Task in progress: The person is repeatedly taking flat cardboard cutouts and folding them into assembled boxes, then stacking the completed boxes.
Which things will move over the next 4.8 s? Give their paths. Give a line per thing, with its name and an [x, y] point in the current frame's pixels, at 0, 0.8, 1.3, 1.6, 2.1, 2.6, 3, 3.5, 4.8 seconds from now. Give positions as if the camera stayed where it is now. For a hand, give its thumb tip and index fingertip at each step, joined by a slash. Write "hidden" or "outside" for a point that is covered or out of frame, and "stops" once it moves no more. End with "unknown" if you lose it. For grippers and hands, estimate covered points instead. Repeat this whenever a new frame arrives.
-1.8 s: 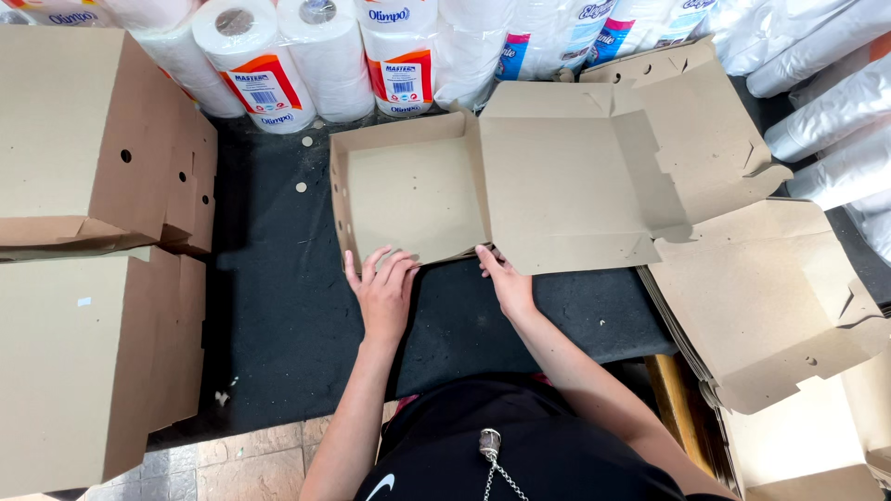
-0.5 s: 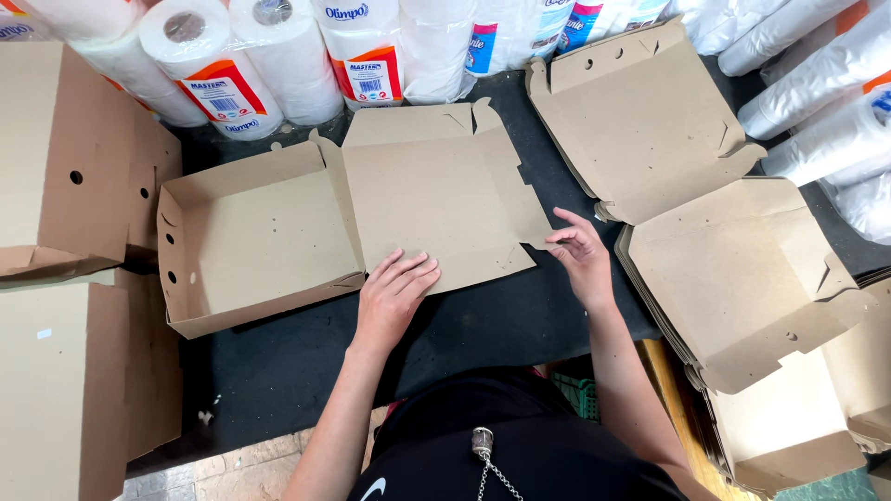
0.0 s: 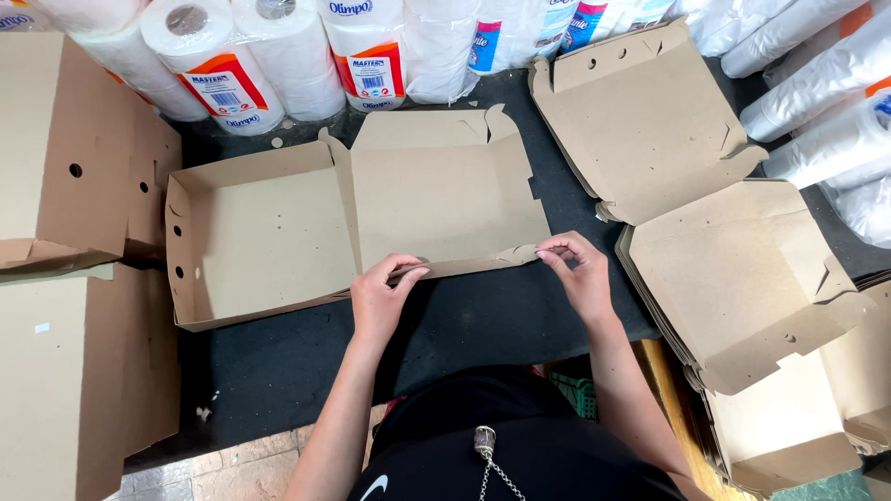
brown cardboard box: [352, 216] [354, 220] [371, 221] [401, 207] [403, 164] [385, 132] [349, 148] [381, 191] [386, 191]
left hand: [428, 269]/[423, 264] [427, 276]/[424, 274] [431, 239]/[429, 210] [409, 89]/[383, 45] [300, 16]/[300, 37] [193, 135]/[196, 130] [222, 228]/[221, 217] [328, 301]/[326, 297] [405, 249]/[401, 251]
right hand: [539, 252]/[539, 249] [513, 265]/[512, 261] [526, 249]/[535, 216] [566, 241]/[574, 187] [616, 238]/[621, 219] [401, 338]/[389, 319] [440, 266]/[429, 250] [469, 247]/[474, 248] [462, 234]/[468, 236]

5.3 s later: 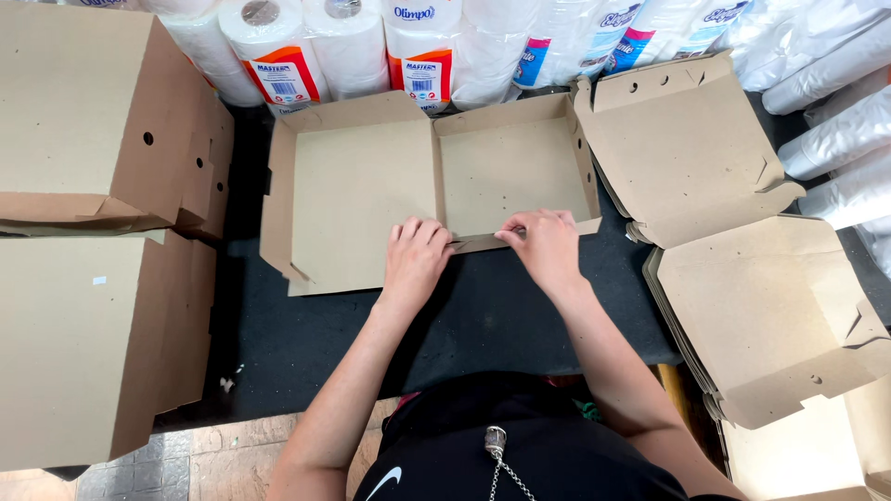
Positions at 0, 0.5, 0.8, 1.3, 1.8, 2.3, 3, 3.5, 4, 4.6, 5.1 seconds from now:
brown cardboard box: [434, 188] [485, 190] [480, 189] [491, 189] [491, 190] [482, 198] [481, 175] [474, 213] stops
left hand: [448, 252]/[444, 244] [419, 290]/[431, 273] [398, 282]/[389, 259] [318, 279]/[320, 281] [361, 267]/[357, 271] [338, 257]/[309, 246] [416, 153]/[398, 76] [417, 280]/[395, 205] [391, 260]/[388, 233] [396, 256]/[379, 239] [401, 272]/[391, 253]
right hand: [501, 236]/[506, 236] [498, 277]/[490, 251] [469, 264]/[461, 260] [484, 242]/[482, 243] [478, 250]/[475, 252] [467, 261]/[465, 263] [608, 223]/[618, 209] [583, 244]/[558, 236] [554, 251]/[551, 239] [563, 251]/[556, 228] [543, 262]/[549, 240]

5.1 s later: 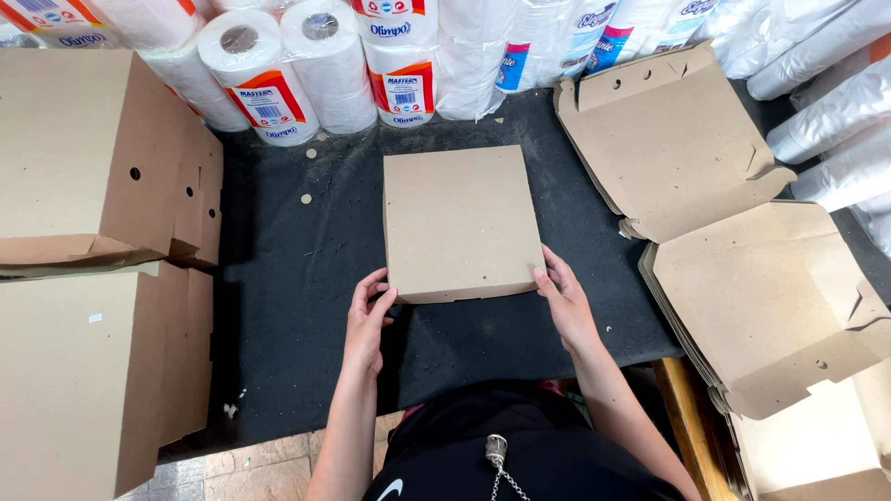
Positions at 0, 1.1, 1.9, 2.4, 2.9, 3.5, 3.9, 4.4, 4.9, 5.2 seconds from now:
brown cardboard box: [462, 223] [69, 360] [39, 365] stops
brown cardboard box: [720, 220] [720, 220] [720, 220] [720, 220] [727, 225] [739, 215] [713, 206] [695, 229] [617, 215] [527, 147]
left hand: [395, 290]/[384, 270] outside outside [445, 270]/[437, 246] [686, 319]/[710, 301] [737, 306]/[736, 303] [717, 303]/[716, 296] [559, 156]/[554, 151] [503, 341]/[519, 327] [371, 324]/[397, 287]
right hand: [535, 269]/[541, 246] [188, 320]/[166, 289] [289, 326]/[275, 305] [574, 321]/[566, 304] [748, 429]/[753, 408] [832, 448]/[827, 437] [760, 381]/[768, 366] [766, 428]/[785, 407] [880, 277]/[871, 253] [734, 72]/[743, 106]

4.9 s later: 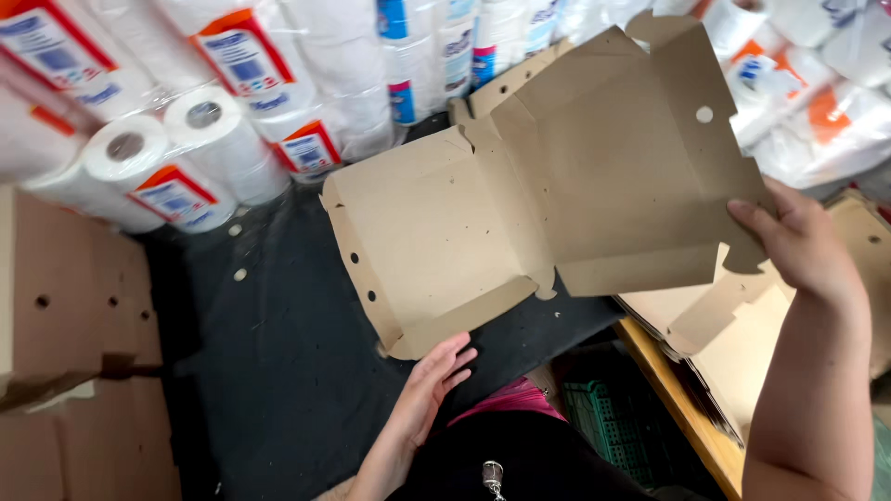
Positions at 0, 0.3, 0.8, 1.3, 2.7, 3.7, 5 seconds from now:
brown cardboard box: [529, 209] [411, 187] [297, 220] [323, 200] [309, 194] [308, 196] [373, 200]
left hand: [453, 353]/[468, 335] [327, 375]/[342, 332] [373, 331]/[368, 321] [403, 314]/[406, 315] [384, 325]/[393, 313] [345, 329]/[341, 333] [391, 339]/[379, 306]
right hand: [736, 204]/[725, 186] [557, 72]/[575, 97] [406, 40]/[365, 40] [496, 228]/[465, 232] [433, 294]/[438, 284] [372, 319]/[375, 319] [482, 163]/[507, 171]

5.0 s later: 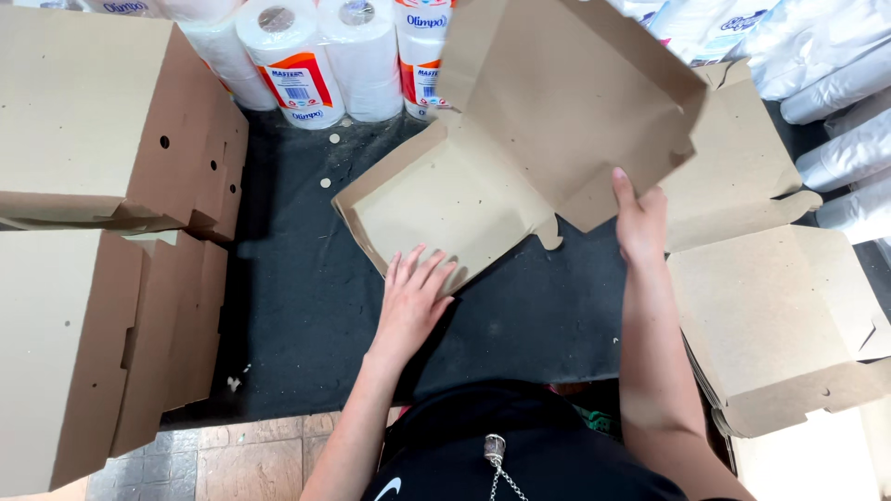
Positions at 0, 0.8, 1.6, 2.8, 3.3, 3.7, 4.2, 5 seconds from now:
brown cardboard box: [508, 160] [532, 196] [516, 194] [425, 211] [422, 208] [422, 207] [422, 206] [465, 199]
left hand: [451, 301]/[455, 265] [450, 277]/[456, 245] [442, 281]/[452, 247] [471, 285]/[467, 258] [467, 262]/[468, 257] [471, 268]/[472, 267] [470, 271]/[471, 270] [480, 81]/[439, 77]
right hand: [612, 162]/[630, 180] [539, 268]/[544, 255] [504, 254]/[515, 251] [575, 289]/[614, 244] [603, 264]/[604, 266] [569, 267]/[570, 266] [577, 259]/[602, 237] [643, 237]/[649, 185]

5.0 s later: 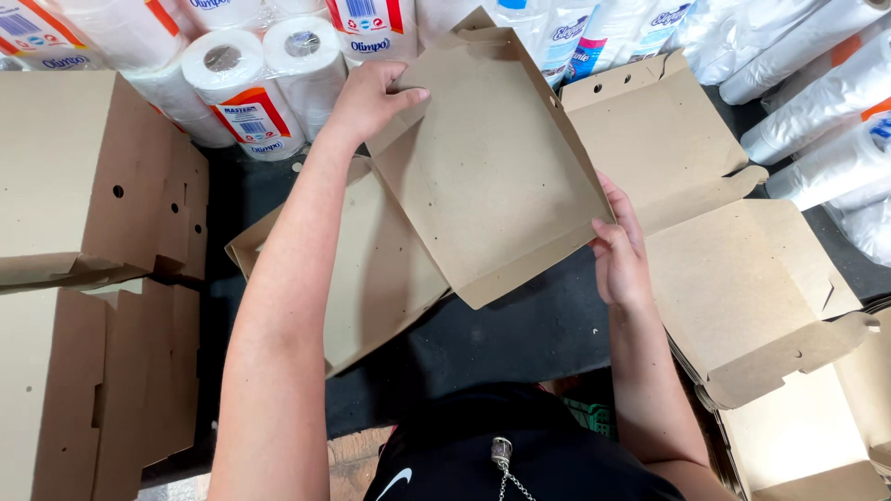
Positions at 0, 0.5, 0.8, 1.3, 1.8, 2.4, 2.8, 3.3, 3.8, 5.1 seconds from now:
brown cardboard box: [425, 209] [424, 168] [383, 154] [369, 172] [388, 210] [388, 209] [390, 209] [394, 208] [459, 201] [461, 195]
left hand: [425, 94]/[384, 94] [278, 51]/[283, 70] [210, 148]/[213, 138] [259, 261]/[256, 250] [318, 313]/[297, 315] [407, 272]/[399, 270] [407, 267]/[401, 270] [416, 264]/[411, 263] [395, 309]/[395, 289] [339, 296]/[335, 299]
right hand: [597, 224]/[596, 175] [525, 260]/[516, 244] [426, 321]/[414, 304] [445, 277]/[434, 259] [471, 259]/[466, 258] [460, 257]/[463, 256] [461, 257]/[462, 255] [453, 257]/[458, 256] [531, 247]/[535, 246] [434, 260]/[432, 263]

